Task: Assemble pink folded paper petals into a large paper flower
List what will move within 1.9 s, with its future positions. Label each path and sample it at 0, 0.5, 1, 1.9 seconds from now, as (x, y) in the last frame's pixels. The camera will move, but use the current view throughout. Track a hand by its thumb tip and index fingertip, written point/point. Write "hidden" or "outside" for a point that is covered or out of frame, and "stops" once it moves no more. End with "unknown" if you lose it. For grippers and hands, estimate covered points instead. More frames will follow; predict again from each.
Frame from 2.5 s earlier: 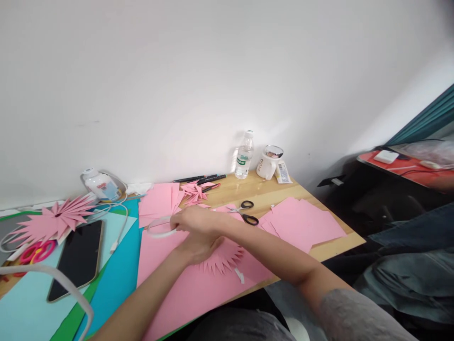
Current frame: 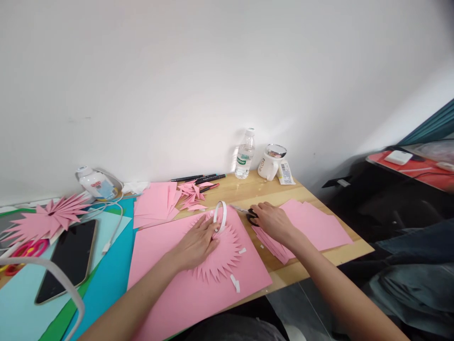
black-handled scissors: (249, 214) (269, 236) (252, 234) (252, 235)
right hand: (259, 216)/(255, 215) (267, 244)/(261, 223) (261, 241)/(246, 226) (263, 231)/(250, 230)

